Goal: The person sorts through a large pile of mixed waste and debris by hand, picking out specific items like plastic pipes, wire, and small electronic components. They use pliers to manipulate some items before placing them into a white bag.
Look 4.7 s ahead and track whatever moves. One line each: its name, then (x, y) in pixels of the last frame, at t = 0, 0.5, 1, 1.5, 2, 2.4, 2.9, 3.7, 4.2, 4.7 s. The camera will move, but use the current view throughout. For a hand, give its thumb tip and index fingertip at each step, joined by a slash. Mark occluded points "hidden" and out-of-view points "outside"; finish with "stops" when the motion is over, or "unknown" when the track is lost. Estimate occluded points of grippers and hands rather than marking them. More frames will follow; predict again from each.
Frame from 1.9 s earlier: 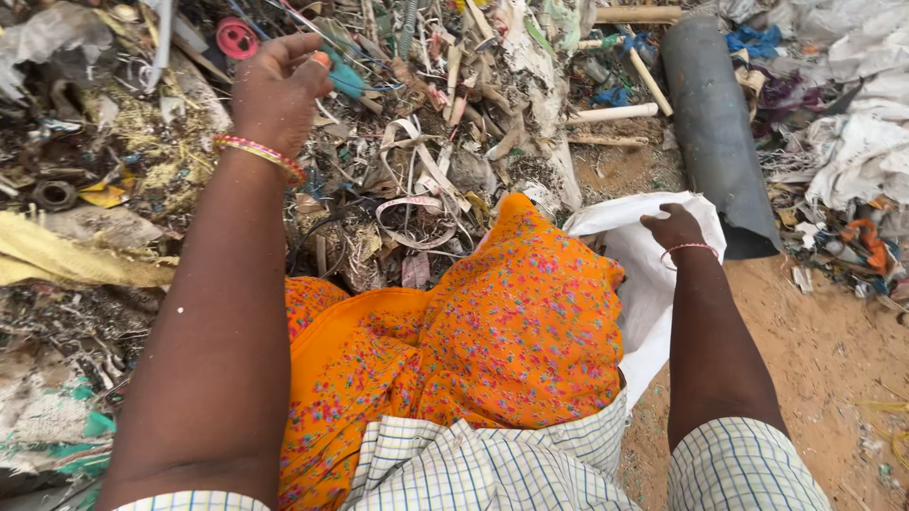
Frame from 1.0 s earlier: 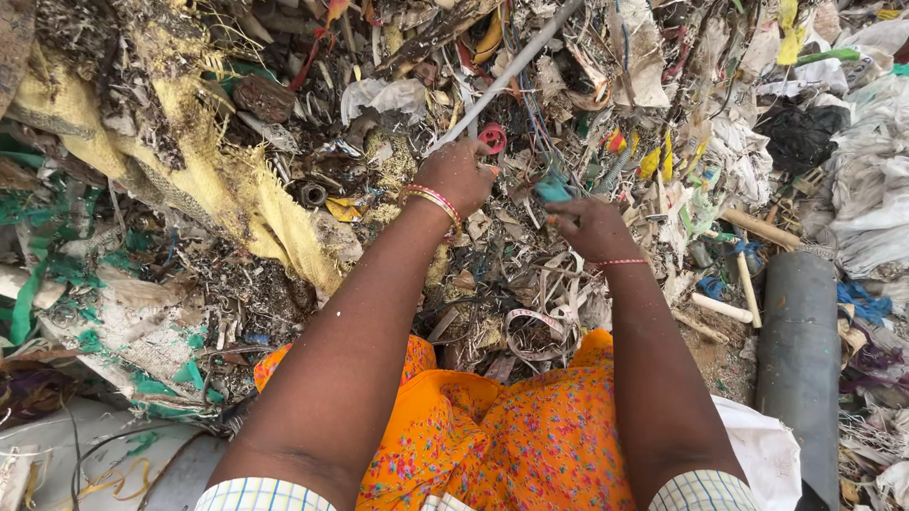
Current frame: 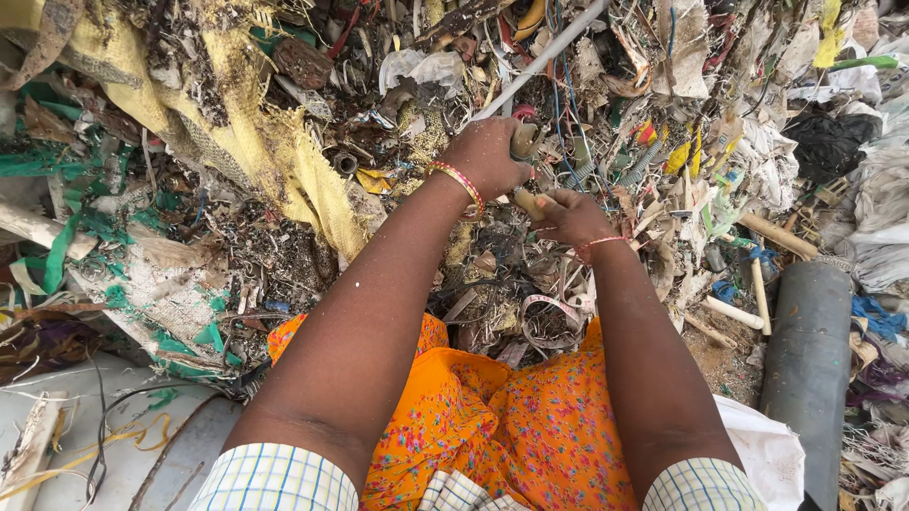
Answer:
teal plastic piece: hidden hidden hidden hidden hidden hidden hidden (541, 195) (518, 190) (540, 212)
small tan plastic piece: (524, 139) (521, 130) (519, 141) (538, 149) (572, 133) (558, 140) (553, 130) (548, 120) (525, 110) (549, 136)
short grey ribbed hose piece: hidden hidden hidden (566, 183) (582, 153) (577, 153) (624, 188) (668, 203) (654, 194) (632, 188)
pale green plastic strip: hidden hidden hidden hidden hidden hidden (600, 189) (625, 191) (568, 239) (536, 272)
left hand: (528, 176)/(520, 153) (532, 160)/(512, 145) (529, 176)/(515, 147) (561, 181)/(546, 170) (586, 171)/(560, 154) (574, 169)/(552, 144) (573, 164)/(551, 149) (551, 146)/(544, 153) (537, 136)/(530, 146) (561, 161)/(556, 174)
right hand: (541, 201)/(539, 198) (519, 187)/(518, 177) (479, 239)/(486, 219) (579, 187)/(571, 164) (606, 192)/(601, 191) (554, 197)/(557, 188) (604, 206)/(603, 169) (642, 204)/(652, 170) (664, 193)/(657, 152) (629, 194)/(627, 168)

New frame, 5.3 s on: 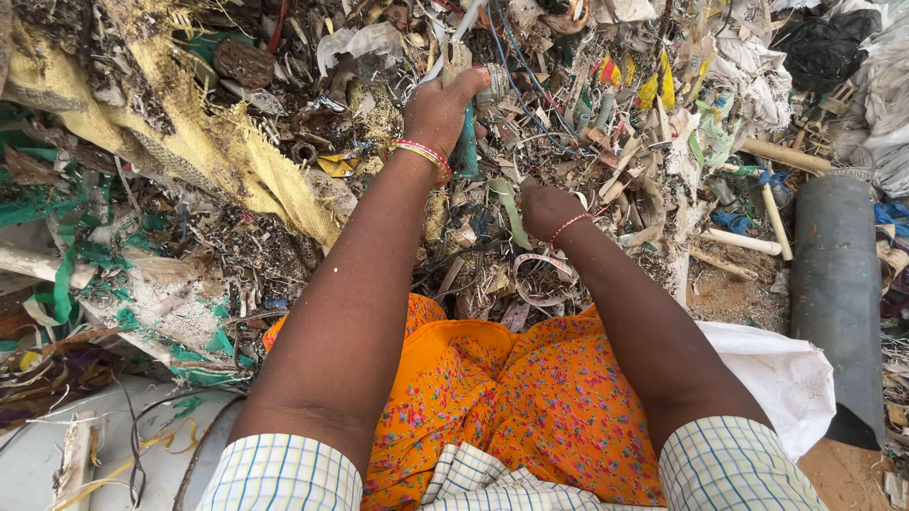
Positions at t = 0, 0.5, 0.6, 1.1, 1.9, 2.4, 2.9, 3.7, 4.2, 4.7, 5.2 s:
teal plastic piece: (466, 145) (457, 117) (444, 114) (445, 110) (450, 112) (454, 109) (463, 114) (490, 139) (491, 153) stops
small tan plastic piece: (456, 65) (407, 50) (390, 47) (400, 35) (413, 34) (418, 36) (433, 36) (476, 66) (479, 80) stops
short grey ribbed hose piece: (490, 82) (446, 33) (427, 29) (436, 24) (447, 24) (452, 23) (468, 26) hidden hidden hidden hidden
pink-red plastic cap: (476, 74) (476, 74) (476, 74) (476, 74) (484, 93) (508, 164) stops
flat reddish-brown strip: hidden hidden hidden hidden hidden hidden hidden (531, 94) (563, 102) (641, 42) (519, 89)
left hand: (482, 76)/(476, 94) (438, 39)/(450, 52) (419, 37)/(433, 53) (432, 29)/(436, 49) (445, 31)/(442, 60) (450, 31)/(447, 58) (466, 32)/(454, 60) (506, 74)/(500, 103) (511, 85)/(500, 108) (516, 88)/(499, 114) (523, 93)/(507, 105)
right hand: (523, 206)/(533, 201) (463, 215)/(455, 182) (476, 211)/(462, 178) (472, 169)/(468, 151) (488, 109)/(500, 61) (535, 165)/(510, 135) (525, 165)/(512, 141) (560, 135)/(554, 121) (578, 115)/(564, 124) (593, 113)/(582, 107) (520, 153)/(519, 132)

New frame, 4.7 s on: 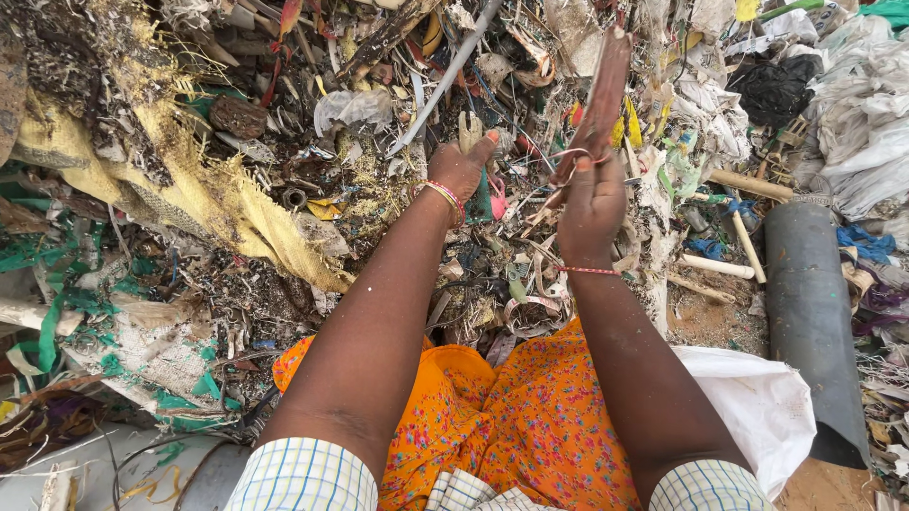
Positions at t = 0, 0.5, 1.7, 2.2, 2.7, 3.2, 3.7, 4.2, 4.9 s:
teal plastic piece: (481, 196) (480, 202) (485, 238) (673, 279) hidden hidden hidden hidden hidden
small tan plastic piece: (469, 131) (466, 136) (507, 176) (690, 227) hidden hidden hidden hidden hidden
flat reddish-brown strip: (604, 99) (498, 142) (535, 187) (723, 222) hidden hidden hidden hidden hidden
long flattened beige pipe: hidden outside outside outside outside outside (309, 20) (477, 108) (519, 146)
left hand: (496, 139)/(481, 162) (501, 146)/(488, 155) (503, 167)/(488, 144) (537, 172)/(527, 144) (515, 187)/(474, 152) (400, 122)/(364, 89) (385, 103)/(337, 84) (413, 114)/(361, 91) (433, 164)/(420, 120)
right hand: (566, 162)/(556, 156) (502, 199)/(500, 180) (502, 197)/(502, 179) (677, 245)/(704, 231) (655, 282)/(672, 265) (419, 121)/(409, 69) (388, 69)/(401, 40) (547, 180)/(557, 167) (606, 159)/(627, 139)

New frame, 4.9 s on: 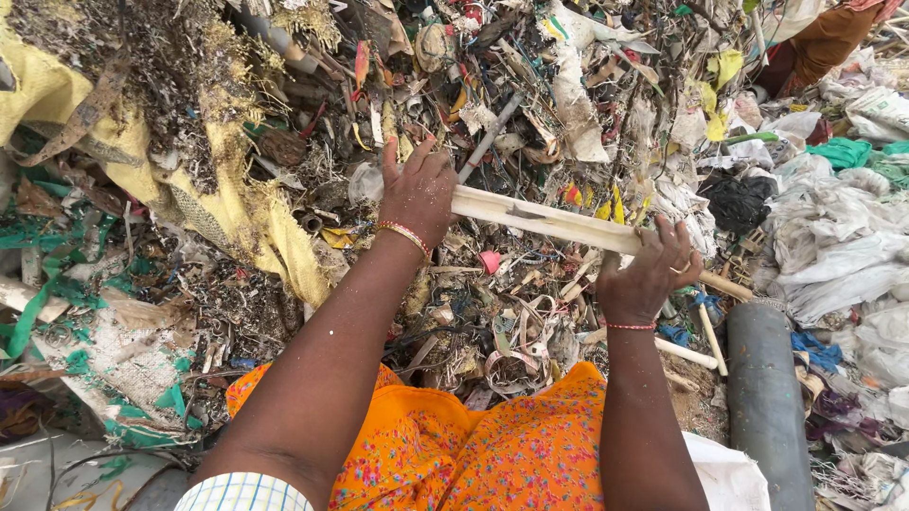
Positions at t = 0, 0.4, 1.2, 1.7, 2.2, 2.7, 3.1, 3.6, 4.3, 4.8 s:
long flattened beige pipe: (543, 219) (486, 247) (490, 157) (524, 177) (494, 162) (557, 205) (570, 242) (584, 237) (799, 316) (732, 377)
short dirty stick: hidden hidden (461, 293) (499, 246) (512, 254) (526, 262) (532, 268) (544, 239) (720, 361) (643, 508)
dark grey clump of scrap: hidden hidden hidden (515, 202) (498, 222) (484, 201) (502, 220) (524, 232) (505, 224) (482, 212)
crumpled translucent plastic scrap: (366, 182) (366, 182) (453, 177) (451, 187) hidden hidden hidden hidden hidden hidden
left hand: (458, 219)/(454, 179) (454, 247)/(436, 206) (434, 203)/(427, 188) (435, 205)/(433, 179) (506, 249)/(501, 208) (491, 225)/(476, 204) (505, 249)/(492, 212) (546, 245)/(537, 231) (525, 229)/(509, 225) (507, 219)/(495, 222)
right hand: (614, 244)/(635, 230) (520, 277)/(532, 274) (444, 229)/(462, 218) (505, 241)/(515, 228) (510, 263)/(519, 235) (528, 258)/(532, 246) (547, 258)/(543, 250) (548, 254)/(546, 248) (729, 350)/(723, 347) (729, 388)/(686, 376)

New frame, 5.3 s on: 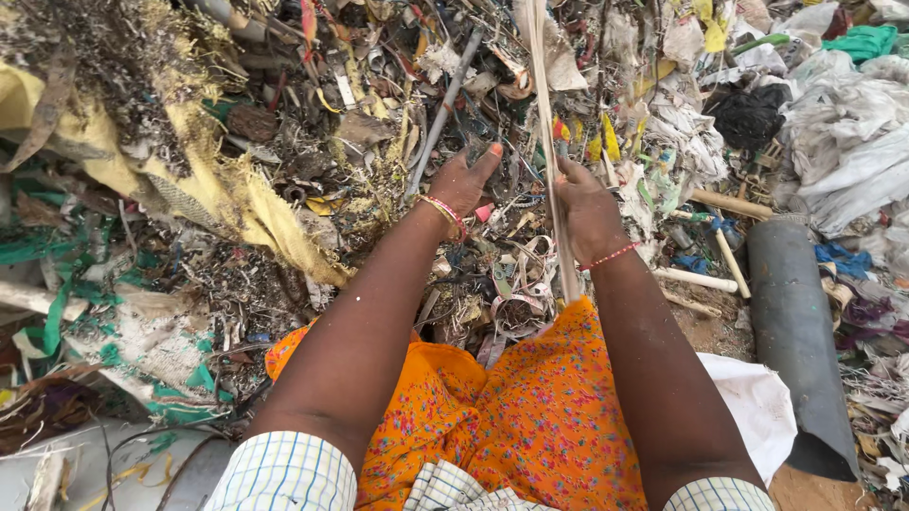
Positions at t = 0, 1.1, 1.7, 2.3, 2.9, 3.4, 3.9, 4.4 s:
long flattened beige pipe: (550, 153) outside hidden hidden hidden hidden hidden hidden
rusty white metal strip: hidden hidden hidden (523, 77) (557, 184) (514, 218) (508, 232) (617, 169)
thin grey pipe: (445, 108) (445, 108) (445, 108) (466, 72) (440, 161) stops
left hand: (501, 147)/(480, 152) outside (521, 158)/(505, 146) (503, 117)/(482, 110) (471, 157)/(445, 119) (532, 140)/(516, 158) (491, 140)/(488, 143) (482, 195)/(484, 190)
right hand: (560, 179)/(556, 167) (508, 190)/(505, 176) (528, 131)/(535, 119) (520, 137)/(543, 132) (621, 200)/(618, 169) (563, 225)/(563, 184) (568, 222)/(570, 194) (616, 194)/(614, 195)

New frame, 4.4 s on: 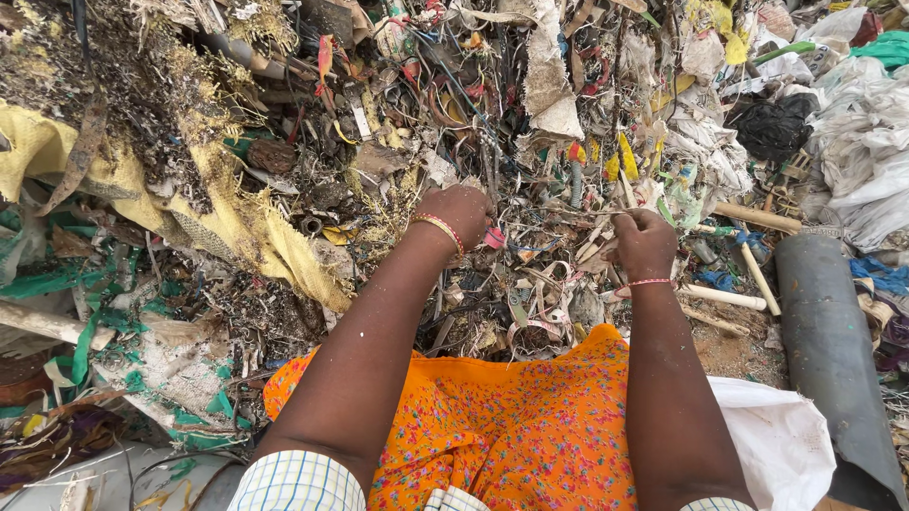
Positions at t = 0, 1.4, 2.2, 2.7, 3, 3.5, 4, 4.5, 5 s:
rusty white metal strip: (619, 192) (563, 147) (593, 129) (585, 129) (581, 130) (582, 129) (593, 129) (584, 147) (624, 137)
round white plastic fitting: (393, 37) (393, 37) (393, 37) (393, 37) (393, 37) (393, 37) (393, 37) (393, 37) (397, 92)
tangle of blue and black wire: hidden (489, 171) (508, 198) (510, 202) (508, 200) (508, 201) (507, 199) (508, 196) (519, 176)
left hand: (483, 226)/(485, 220) (457, 196)/(452, 184) (504, 223)/(491, 216) (502, 227)/(494, 211) (501, 223)/(493, 213) (498, 224)/(496, 214) (505, 221)/(501, 208) (444, 193)/(446, 137) (439, 150)/(434, 132)
right hand: (619, 217)/(618, 217) (587, 220)/(574, 225) (585, 214)/(569, 209) (576, 214)/(558, 203) (574, 214)/(555, 203) (575, 214)/(559, 204) (571, 216)/(565, 203) (584, 229)/(589, 208) (602, 219)/(600, 204)

